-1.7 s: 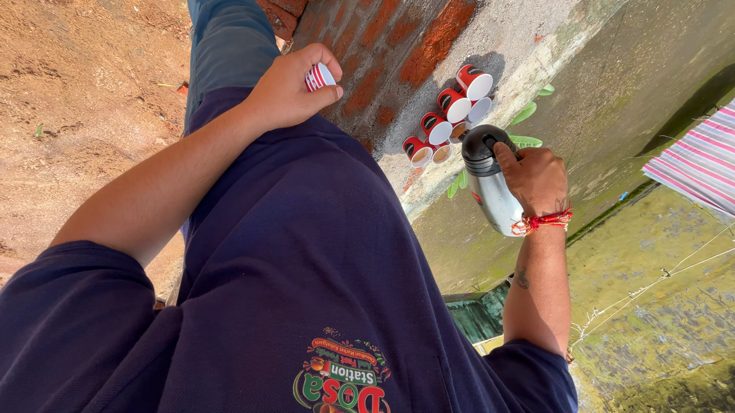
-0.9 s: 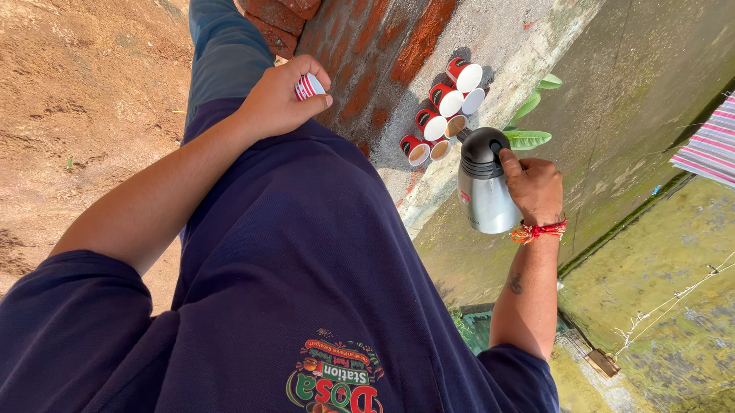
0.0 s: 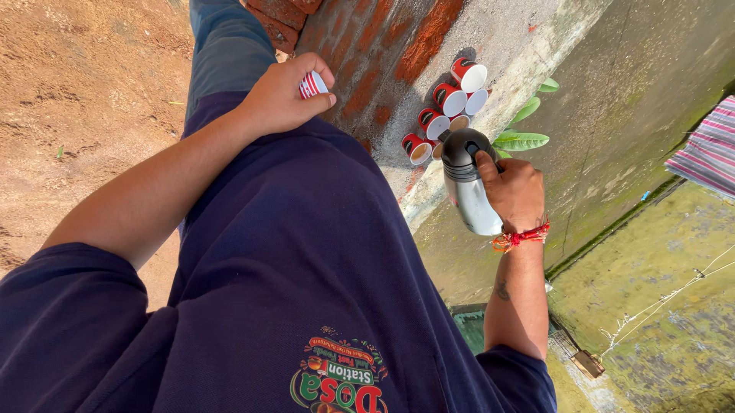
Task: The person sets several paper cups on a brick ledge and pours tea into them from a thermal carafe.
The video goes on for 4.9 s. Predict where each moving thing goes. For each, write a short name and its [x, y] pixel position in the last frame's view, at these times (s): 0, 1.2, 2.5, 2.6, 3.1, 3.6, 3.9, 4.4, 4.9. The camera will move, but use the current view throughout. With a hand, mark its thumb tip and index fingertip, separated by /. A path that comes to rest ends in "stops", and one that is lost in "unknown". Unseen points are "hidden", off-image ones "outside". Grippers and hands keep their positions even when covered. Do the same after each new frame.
steel thermal carafe with black lid: [473, 181] [476, 178] [476, 177] [475, 177] [475, 179] [475, 177] [477, 178] [474, 193] [446, 204]
right hand: [479, 153]/[492, 178] [476, 147]/[493, 174] [473, 146]/[494, 171] [472, 146]/[494, 172] [473, 147]/[493, 175] [477, 148]/[492, 174] [489, 149]/[499, 171] [517, 181]/[504, 209] [465, 181]/[468, 200]

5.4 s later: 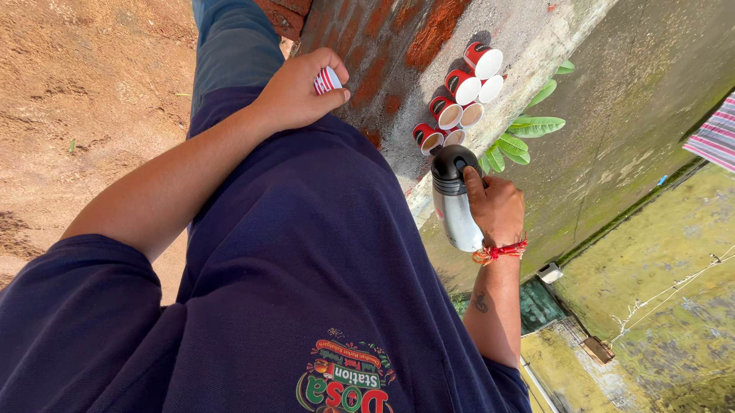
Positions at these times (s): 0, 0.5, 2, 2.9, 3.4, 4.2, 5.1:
steel thermal carafe with black lid: [458, 197] [458, 196] [462, 192] [460, 195] [457, 195] [479, 183] [500, 149]
stack of paper cups: [327, 80] [328, 83] [321, 77] [325, 78] [324, 74] [346, 76] [354, 99]
left hand: [347, 96]/[340, 81] [351, 97]/[344, 81] [346, 93]/[339, 78] [350, 92]/[342, 75] [345, 89]/[338, 74] [351, 91]/[347, 74] [351, 120]/[355, 91]
right hand: [468, 169]/[476, 192] [462, 166]/[475, 191] [465, 163]/[478, 191] [462, 166]/[478, 196] [473, 174]/[477, 192] [533, 187]/[514, 212] [546, 140]/[528, 169]

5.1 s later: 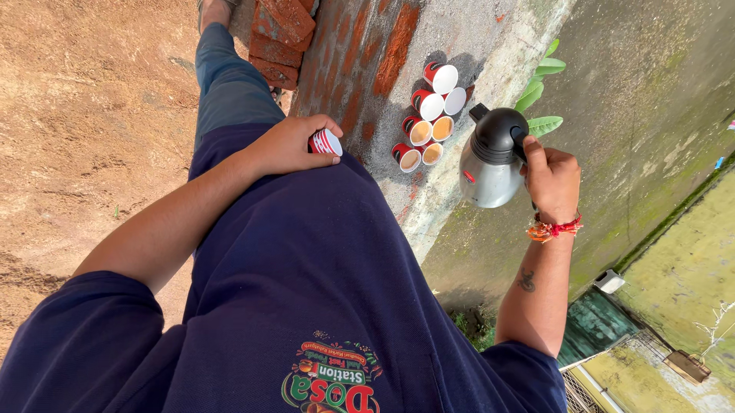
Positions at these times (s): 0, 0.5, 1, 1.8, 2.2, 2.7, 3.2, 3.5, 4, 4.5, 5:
steel thermal carafe with black lid: [494, 157] [492, 154] [485, 145] [513, 130] stops
stack of paper cups: [325, 143] [410, 46] outside outside outside outside hidden hidden hidden hidden hidden
red paper cup: [431, 153] [431, 153] [431, 153] [431, 153] [431, 153] [453, 142] [464, 179] [469, 177] [480, 171] [482, 164] [481, 161]
red paper cup: [441, 78] [441, 78] [441, 78] [441, 78] [441, 78] [461, 48] [445, 138] [448, 153] [451, 149] [449, 143] [445, 140]
left hand: [336, 161]/[338, 136] [398, 65]/[403, 31] outside [419, 73]/[465, 49] [421, 71]/[451, 54] [446, 67]/[446, 54] [440, 155]/[459, 129] [442, 171]/[474, 142] [448, 167]/[476, 138] [449, 163]/[476, 131] [448, 160]/[474, 127]
right hand: [532, 139]/[525, 171] [539, 195]/[510, 197] [505, 193]/[481, 185] [447, 160]/[477, 145] [435, 147]/[465, 124] [436, 144]/[461, 131] [445, 178]/[473, 169] [448, 178]/[481, 166] [462, 179]/[492, 158] [464, 172]/[492, 149] [462, 171]/[491, 145]

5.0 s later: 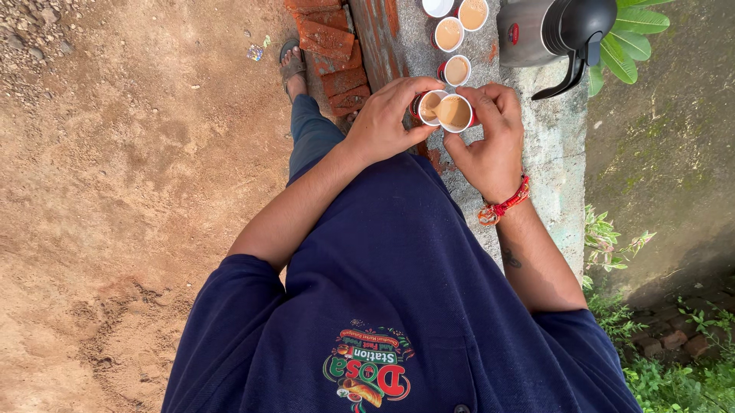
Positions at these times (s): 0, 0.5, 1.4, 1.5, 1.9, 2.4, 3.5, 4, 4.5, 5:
red paper cup: [456, 70] [456, 70] [456, 70] [456, 70] [456, 70] [456, 70] [462, 73] [451, 69] [445, 67] [441, 63]
red paper cup: [455, 112] [473, 120] [465, 119] [467, 119] [459, 129] stops
red paper cup: [438, 5] [438, 5] [438, 5] [438, 5] [438, 5] [438, 5] [411, 51] [396, 54] stops
red paper cup: [432, 108] [438, 106] [441, 113] [442, 116] [434, 123] stops
left hand: [437, 126]/[437, 83] [441, 125]/[438, 80] [436, 127]/[445, 102] [436, 129]/[446, 106] [433, 131]/[431, 96] [413, 53]/outside [413, 88]/[412, 42] [413, 88]/[414, 42] stops
right hand: [453, 130]/[462, 90] [455, 131]/[482, 102] [454, 126]/[473, 103] [454, 127]/[474, 104] [457, 139]/[482, 103] [446, 110]/[478, 78] [454, 95]/[472, 60] [448, 93]/[464, 52] [443, 91]/[462, 51] [440, 88]/[457, 46]

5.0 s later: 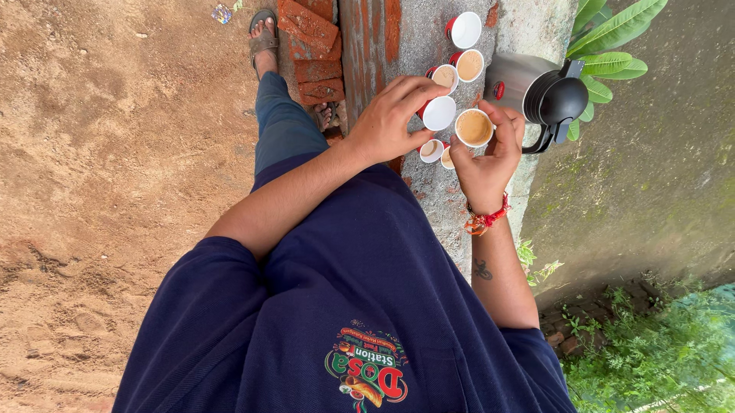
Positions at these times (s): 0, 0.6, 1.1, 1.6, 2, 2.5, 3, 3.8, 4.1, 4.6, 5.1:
red paper cup: [469, 64] [469, 64] [469, 64] [469, 64] [469, 64] [469, 64] [469, 64] [475, 96] [482, 88] [485, 80] [478, 79]
red paper cup: [436, 112] [436, 112] [436, 111] [426, 97] [427, 81] [430, 96] stops
red paper cup: [464, 30] [464, 30] [464, 30] [464, 30] [464, 30] [464, 30] [464, 30] [460, 62] [465, 57] [462, 59] [459, 65]
left hand: [431, 132]/[445, 89] [434, 134]/[445, 88] [431, 131]/[444, 87] [418, 114]/[427, 74] [409, 98]/[420, 58] [408, 99]/[416, 58] [405, 84]/[436, 54] [435, 59]/[451, 56] [444, 71]/[451, 59] [442, 74]/[441, 64] [449, 72]/[461, 49]
right hand: [455, 137]/[480, 104] [453, 132]/[472, 99] [454, 133]/[470, 97] [453, 132]/[476, 107] [450, 127]/[471, 105] [452, 133]/[484, 102] [468, 109]/[482, 71] [472, 109]/[486, 78] [474, 101]/[496, 71] [476, 90]/[498, 62] [473, 90]/[487, 59]

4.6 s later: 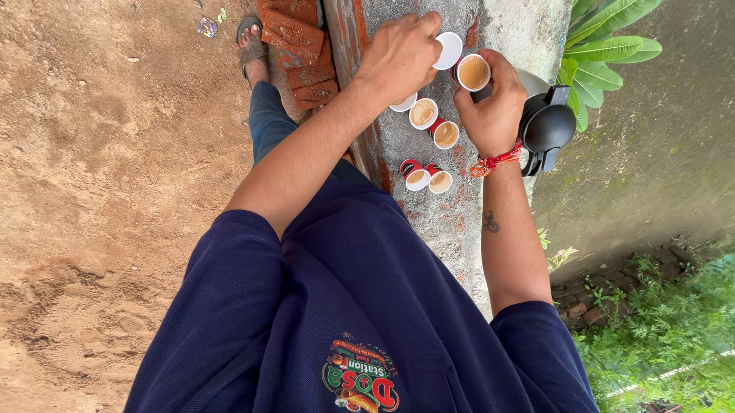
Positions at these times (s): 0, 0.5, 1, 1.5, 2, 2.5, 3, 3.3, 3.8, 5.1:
red paper cup: [423, 114] [423, 114] [423, 114] [423, 114] [423, 114] [423, 114] [423, 114] [423, 114] [423, 114] [447, 112]
red paper cup: [472, 72] [463, 71] [462, 73] [468, 74] [464, 75] [464, 77] [466, 74] [464, 69] [469, 71] [468, 55]
red paper cup: [446, 50] [441, 59] [444, 58] [442, 54] [438, 54] [437, 59] [441, 55] [448, 55] [443, 55] [438, 38]
left hand: [426, 68]/[425, 56] [433, 65]/[442, 40] [434, 70]/[450, 35] [435, 71]/[449, 27] [431, 70]/[446, 26] [430, 79]/[443, 25] [436, 75]/[446, 30] [444, 75]/[452, 31] [439, 72]/[448, 25] [427, 124]/[438, 91]
right hand: [463, 84]/[484, 53] [459, 85]/[472, 50] [460, 87]/[471, 51] [461, 86]/[479, 52] [454, 87]/[474, 56] [447, 88]/[473, 54] [457, 86]/[477, 52] [463, 82]/[475, 46] [457, 85]/[481, 53] [468, 151]/[491, 122]

